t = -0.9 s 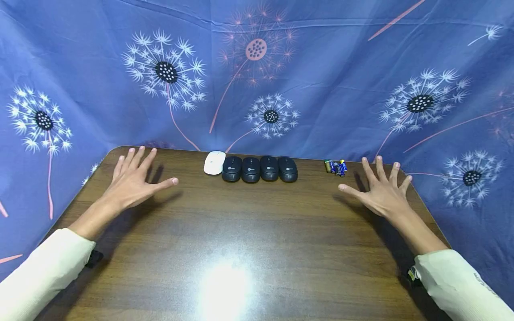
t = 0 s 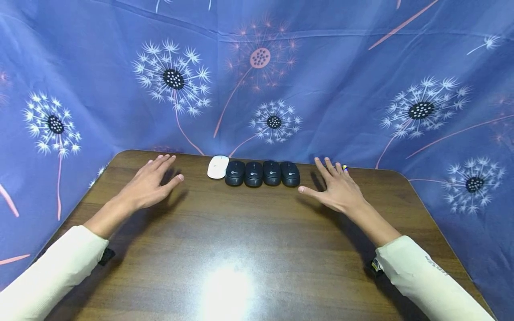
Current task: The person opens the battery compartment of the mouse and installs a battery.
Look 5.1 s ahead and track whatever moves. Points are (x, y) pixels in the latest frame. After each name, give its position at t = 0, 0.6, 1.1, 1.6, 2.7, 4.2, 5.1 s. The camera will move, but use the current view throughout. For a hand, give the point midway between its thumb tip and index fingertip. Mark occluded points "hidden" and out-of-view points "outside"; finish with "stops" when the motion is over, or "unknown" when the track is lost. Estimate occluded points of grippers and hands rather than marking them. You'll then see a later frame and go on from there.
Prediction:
white computer mouse: (218, 167) (218, 167) (218, 167) (218, 167) (218, 167) (214, 177) (212, 194)
left hand: (181, 166) (187, 170) (195, 171) (203, 171) (219, 174) (213, 186) (208, 211)
right hand: (314, 173) (292, 175) (275, 176) (255, 180) (225, 180) (221, 191) (221, 209)

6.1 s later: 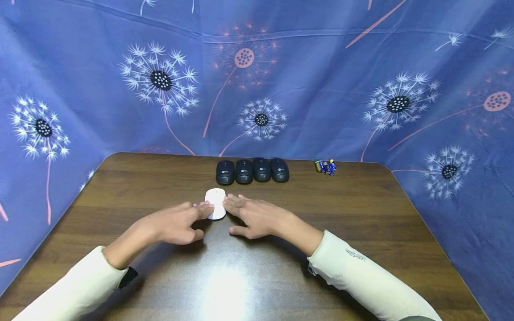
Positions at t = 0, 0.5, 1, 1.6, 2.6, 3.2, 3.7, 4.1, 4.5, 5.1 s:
white computer mouse: (215, 203) (233, 202) (251, 201) (261, 202) (259, 198) (260, 192) (263, 193) (263, 196) stops
left hand: (212, 221) (232, 220) (251, 218) (262, 215) (256, 203) (258, 196) (261, 193) (265, 191) stops
right hand: (229, 218) (248, 216) (266, 215) (276, 212) (273, 201) (270, 193) (273, 190) (274, 190) (272, 193) (269, 188)

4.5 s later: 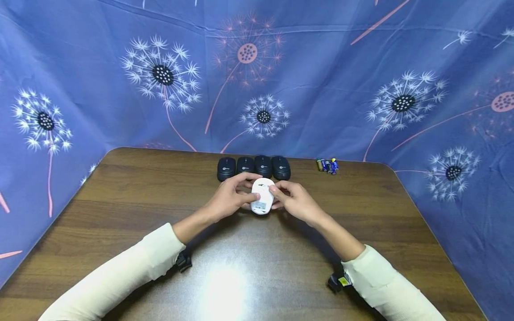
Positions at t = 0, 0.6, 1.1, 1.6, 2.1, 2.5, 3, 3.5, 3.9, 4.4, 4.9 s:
white battery cover: (264, 185) (264, 184) (262, 183) (263, 185) (262, 186) (264, 182) (272, 177) (283, 184) (295, 190) (311, 197) (320, 197)
right hand: (273, 191) (270, 186) (267, 186) (267, 188) (267, 188) (269, 185) (276, 179) (289, 185) (301, 191) (317, 198) (326, 198)

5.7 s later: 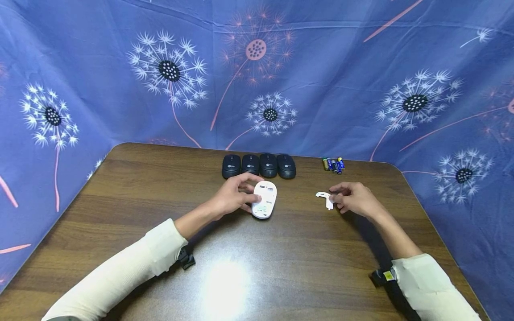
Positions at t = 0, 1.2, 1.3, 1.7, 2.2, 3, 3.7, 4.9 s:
blue and yellow battery: (341, 164) (341, 164) (341, 164) (341, 164) (341, 163) (351, 165) (354, 170) (332, 180)
right hand: (337, 195) (354, 174) (355, 172) (353, 167) (350, 163) (357, 164) (361, 170) (338, 179)

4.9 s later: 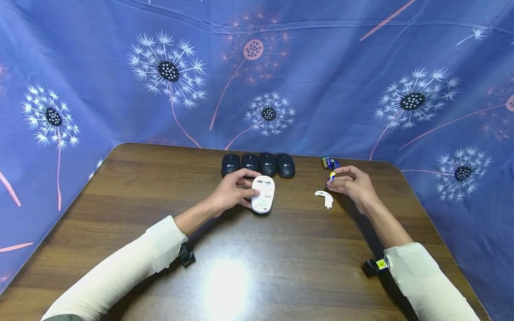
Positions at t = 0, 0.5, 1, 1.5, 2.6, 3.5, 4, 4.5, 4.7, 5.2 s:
blue and yellow battery: (330, 178) (315, 182) (301, 181) (288, 180) (270, 185) (271, 187) (272, 190) stops
right hand: (337, 178) (323, 179) (308, 178) (294, 177) (274, 181) (277, 180) (274, 179) (273, 182) stops

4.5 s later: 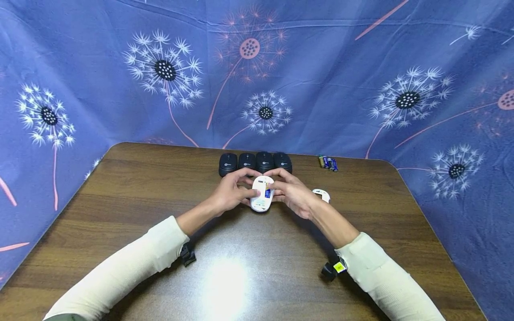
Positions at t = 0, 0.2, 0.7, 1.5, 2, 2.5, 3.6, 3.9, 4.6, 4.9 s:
white computer mouse: (262, 193) (262, 193) (262, 194) (264, 196) (267, 197) (275, 199) (301, 205) (307, 206) (321, 205) (326, 206)
blue and yellow battery: (268, 191) (268, 191) (268, 191) (270, 191) (272, 191) (281, 192) (307, 199) (313, 200) (328, 201) (333, 202)
left hand: (266, 186) (266, 187) (266, 187) (267, 187) (270, 188) (278, 193) (301, 202) (307, 202) (322, 203) (326, 206)
right hand: (270, 181) (270, 181) (270, 182) (271, 185) (278, 188) (287, 192) (314, 199) (321, 198) (335, 198) (340, 198)

